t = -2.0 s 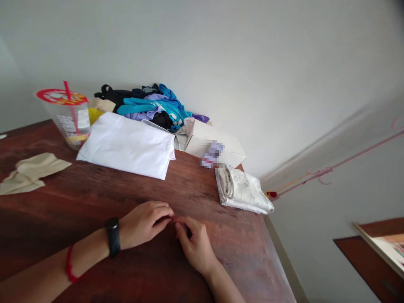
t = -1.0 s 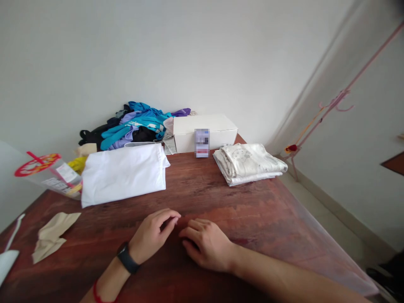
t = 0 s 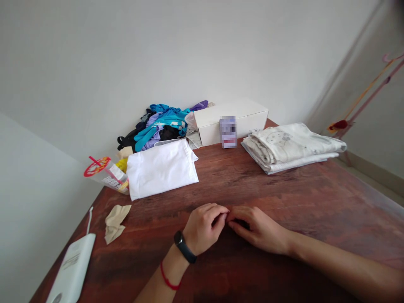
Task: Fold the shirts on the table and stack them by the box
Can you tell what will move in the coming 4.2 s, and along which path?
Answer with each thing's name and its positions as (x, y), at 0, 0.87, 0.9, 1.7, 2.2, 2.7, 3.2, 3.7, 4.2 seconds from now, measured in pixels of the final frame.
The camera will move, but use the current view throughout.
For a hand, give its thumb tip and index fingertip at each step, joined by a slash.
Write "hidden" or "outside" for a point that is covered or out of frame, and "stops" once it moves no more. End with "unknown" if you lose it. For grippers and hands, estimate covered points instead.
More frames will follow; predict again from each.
white long-sleeved collared shirt: (162, 169) (162, 169) (162, 169) (164, 167) (203, 192) (211, 212) (209, 223) (226, 276) (227, 285)
left hand: (224, 215)/(230, 217) (174, 188)/(176, 179) (172, 189)/(174, 178) (164, 184)/(165, 175) (210, 219)/(214, 210) (174, 191)/(177, 187) (169, 193)/(168, 190) (108, 207)/(156, 185) (193, 205)/(197, 196)
right hand: (231, 224)/(227, 229) (235, 227)/(227, 229) (235, 228)/(227, 229) (235, 225)/(229, 226) (247, 178)/(242, 174) (249, 180)/(244, 173) (244, 202)/(243, 196) (278, 178)/(252, 201) (238, 214)/(233, 209)

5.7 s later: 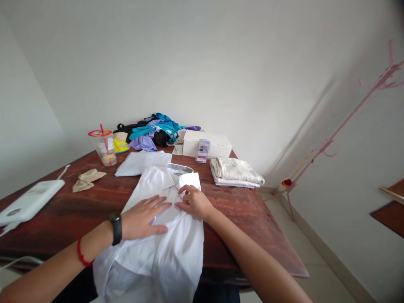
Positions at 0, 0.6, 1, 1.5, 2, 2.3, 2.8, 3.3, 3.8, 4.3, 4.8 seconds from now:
white long-sleeved collared shirt: (161, 237) (158, 240) (151, 244) (155, 250) (158, 250) (152, 254) (162, 249) (162, 253) (164, 251) (177, 243) (182, 241)
left hand: (165, 229)/(172, 205) (126, 221)/(114, 221) (79, 202)/(81, 203) (144, 256)/(144, 255) (131, 262)/(159, 238) (110, 251)/(145, 226) (10, 203)/outside (87, 257)/(119, 231) (126, 228)/(131, 210) (129, 226)/(130, 206) (148, 191)/(146, 181)
right hand: (176, 206)/(186, 211) (212, 203)/(223, 211) (196, 225)/(198, 223) (184, 228)/(181, 213) (188, 221)/(185, 221) (199, 220)/(202, 220) (242, 210)/(248, 215) (207, 258)/(200, 235) (235, 243)/(232, 245) unknown

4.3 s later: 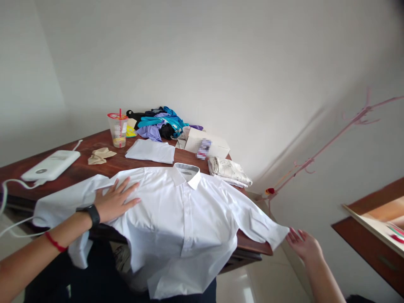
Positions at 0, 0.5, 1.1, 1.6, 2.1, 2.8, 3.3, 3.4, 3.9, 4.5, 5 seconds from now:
white long-sleeved collared shirt: (175, 219) (179, 218) (182, 216) (189, 197) (180, 202) (175, 208) (175, 209) (176, 209) (175, 212) stops
left hand: (138, 198)/(138, 183) (155, 174)/(153, 165) (153, 166)/(147, 169) (141, 113)/(132, 113) (159, 138)/(148, 141) (185, 178)/(184, 167) (174, 175)/(174, 166) (169, 175)/(169, 167) (160, 176)/(162, 168) (160, 174)/(160, 165) (160, 174)/(160, 165)

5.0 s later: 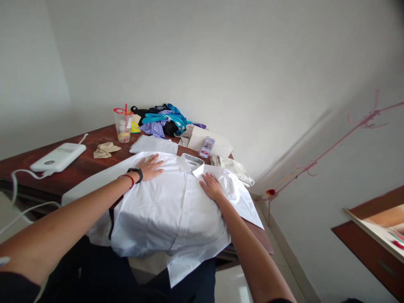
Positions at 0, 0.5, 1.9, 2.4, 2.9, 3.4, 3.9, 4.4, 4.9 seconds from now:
white long-sleeved collared shirt: (175, 207) (175, 207) (170, 209) (170, 211) (171, 207) (178, 211) (204, 210) (213, 223) (212, 221)
left hand: (163, 170)/(163, 161) (163, 170)/(163, 162) (123, 206)/(121, 200) (111, 205)/(108, 208) (119, 212)/(116, 218) (141, 207)/(150, 205) (148, 181)/(154, 188) (187, 174)/(189, 171) (186, 177)/(187, 177)
right hand: (201, 182)/(203, 176) (202, 182)/(203, 176) (136, 192)/(137, 194) (138, 187)/(138, 188) (111, 197)/(129, 177) (139, 172)/(134, 172) (261, 188)/(259, 184) (260, 198)/(259, 192) (234, 186)/(231, 184)

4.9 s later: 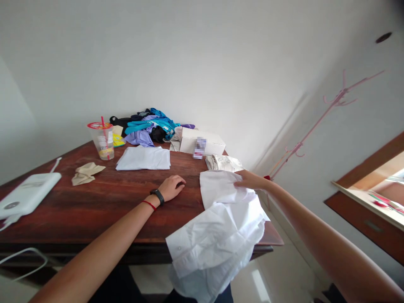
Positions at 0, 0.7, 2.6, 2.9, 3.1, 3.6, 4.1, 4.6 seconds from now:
white long-sleeved collared shirt: (220, 227) (263, 222) (199, 199) (188, 227) (182, 230) (193, 214) (181, 226) (185, 223)
left hand: (184, 185)/(186, 185) (229, 195)/(237, 180) unknown
right hand: (235, 186)/(232, 184) (293, 162)/(276, 161) (265, 157)/(278, 165) (252, 211)/(253, 213) (262, 212)/(260, 213) (280, 154)/(277, 158) (212, 181)/(215, 184) (198, 169)/(203, 173)

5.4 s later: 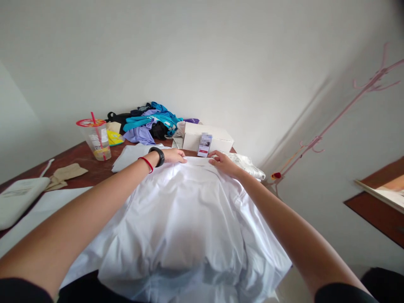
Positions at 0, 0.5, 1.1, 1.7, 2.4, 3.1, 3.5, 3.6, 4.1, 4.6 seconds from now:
white long-sleeved collared shirt: (186, 221) (182, 224) (177, 222) (176, 222) (182, 229) (190, 240) (191, 239) (192, 239) (191, 240) (201, 244)
left hand: (188, 163)/(184, 162) (179, 176)/(177, 168) (177, 172)/(168, 178) (173, 165)/(158, 169) (172, 168)/(161, 172) (198, 211)/(198, 190) (197, 209)/(197, 188) (198, 209)/(196, 187) (198, 209)/(196, 187) (215, 210)/(208, 191)
right hand: (209, 161)/(209, 159) (202, 169)/(204, 170) (178, 165)/(182, 169) (186, 163)/(189, 167) (216, 177)/(221, 183) (272, 235)/(258, 232) (292, 204)/(287, 209) (289, 190)/(290, 197) (306, 241)/(296, 241) unknown

